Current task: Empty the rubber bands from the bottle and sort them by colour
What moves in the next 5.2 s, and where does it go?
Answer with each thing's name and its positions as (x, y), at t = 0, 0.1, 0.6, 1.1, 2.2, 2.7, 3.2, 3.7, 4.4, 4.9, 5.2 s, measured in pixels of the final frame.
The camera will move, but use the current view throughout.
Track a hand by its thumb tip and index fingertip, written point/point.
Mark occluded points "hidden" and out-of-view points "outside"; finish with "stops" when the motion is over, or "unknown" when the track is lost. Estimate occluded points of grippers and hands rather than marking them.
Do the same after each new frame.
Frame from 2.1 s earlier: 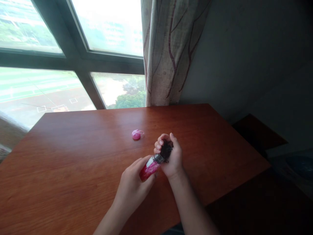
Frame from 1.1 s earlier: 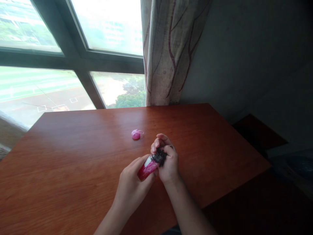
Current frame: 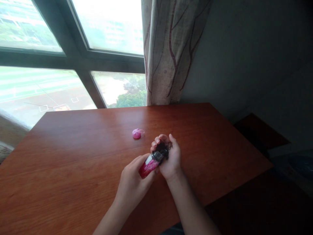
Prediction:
clear bottle of coloured rubber bands: (148, 167) (147, 167) (147, 168) (147, 166) (149, 173) (149, 174) (149, 176) (148, 176) (148, 176) (147, 173) (147, 173)
bunch of black rubber bands: (163, 150) (163, 151) (160, 157) (162, 154) (170, 147) (171, 149) (167, 151) (165, 154) (170, 152) (162, 157) (160, 162)
left hand: (153, 169)/(156, 156) (153, 169)/(156, 157) (153, 169)/(155, 159) (153, 168)/(155, 158) (156, 176)/(159, 163) (155, 177)/(160, 164) (156, 179)/(161, 167) (158, 181)/(160, 161) (158, 179)/(162, 168) (156, 174)/(160, 160) (156, 174)/(159, 163)
right hand: (168, 136)/(163, 139) (168, 138)/(163, 138) (159, 154)/(161, 143) (163, 148)/(163, 145) (173, 139)/(175, 135) (174, 133)/(175, 140) (168, 139)/(169, 140) (165, 142)/(166, 142) (171, 133)/(168, 138) (161, 150)/(160, 143) (159, 157)/(159, 145)

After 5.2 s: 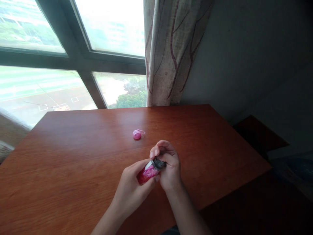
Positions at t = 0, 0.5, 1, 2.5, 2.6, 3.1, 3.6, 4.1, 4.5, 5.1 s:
bunch of black rubber bands: (160, 163) (158, 155) (159, 155) hidden hidden hidden hidden hidden hidden hidden
right hand: (159, 158)/(160, 146) (158, 158)/(155, 151) (163, 151)/(155, 141) (165, 142)/(147, 151) (165, 145)/(147, 151) (156, 149)/(141, 150) (163, 150)/(147, 144) (172, 139)/(155, 132) (160, 154)/(147, 134) (152, 161)/(144, 150)

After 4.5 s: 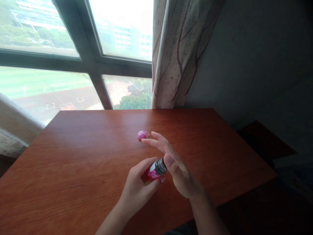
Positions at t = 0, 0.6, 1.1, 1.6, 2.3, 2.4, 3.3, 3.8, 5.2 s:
clear bottle of coloured rubber bands: (153, 172) (149, 170) (150, 170) (148, 168) (148, 166) (147, 166) (149, 168) stops
pink bottle cap: (142, 136) (142, 136) (142, 136) (142, 136) (142, 136) (142, 136) (161, 149) (158, 153) (161, 158)
left hand: (163, 176)/(163, 164) (161, 174)/(160, 160) (161, 174)/(161, 161) (158, 170)/(156, 153) (158, 169)/(156, 155) (158, 169)/(157, 156) (158, 171)/(159, 158) (157, 172)/(159, 157) (154, 174)/(157, 162)
right hand: (166, 155)/(154, 135) (157, 162)/(150, 150) (160, 163)/(152, 156) (165, 162)/(151, 155) (149, 144)/(143, 133) (143, 144)/(137, 138) (167, 146)/(159, 143) (164, 153)/(155, 149) (165, 166)/(160, 162)

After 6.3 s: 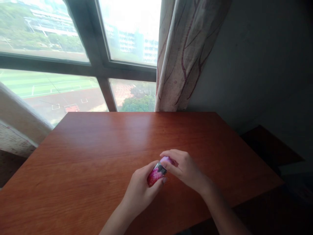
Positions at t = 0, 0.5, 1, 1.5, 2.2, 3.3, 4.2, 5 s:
clear bottle of coloured rubber bands: (156, 174) (157, 174) (148, 164) (175, 150) (184, 148) stops
pink bottle cap: (166, 161) (168, 160) (143, 145) (170, 135) (178, 136) stops
left hand: (164, 178)/(167, 163) (163, 178)/(166, 165) (147, 158)/(148, 153) (154, 164)/(153, 159) (157, 166)/(156, 162) (143, 162)/(145, 161) (143, 161)/(146, 161) (142, 160)/(149, 157)
right hand: (163, 161)/(160, 159) (160, 155)/(166, 164) (151, 177)/(153, 159) (175, 159)/(180, 150) (181, 155)/(189, 145) (140, 154)/(142, 165) stops

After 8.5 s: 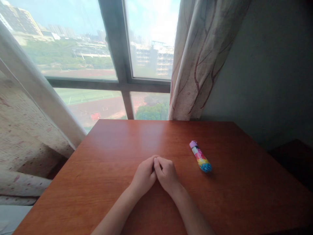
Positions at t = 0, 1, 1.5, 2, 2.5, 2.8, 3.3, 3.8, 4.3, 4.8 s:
clear bottle of coloured rubber bands: (201, 158) (201, 158) (201, 158) (201, 158) (201, 158) (196, 155) (154, 158) (160, 161) stops
pink bottle cap: (193, 145) (193, 145) (193, 145) (193, 145) (193, 145) (189, 145) (157, 141) (171, 150) (173, 155) (173, 155)
left hand: (157, 167)/(162, 167) (157, 167)/(162, 167) (157, 167)/(163, 166) (159, 167)/(163, 163) (159, 168)/(163, 164) (160, 167)/(164, 164) (156, 157)/(157, 148) (158, 172)/(164, 154) (159, 162)/(158, 154) (161, 164)/(158, 158)
right hand: (156, 159)/(156, 171) (156, 160)/(156, 171) (156, 159)/(157, 171) (165, 155)/(163, 164) (198, 147)/(200, 141) (193, 152)/(192, 145) (155, 153)/(159, 140) (173, 143)/(169, 143) (173, 145)/(173, 157) (174, 146)/(172, 157)

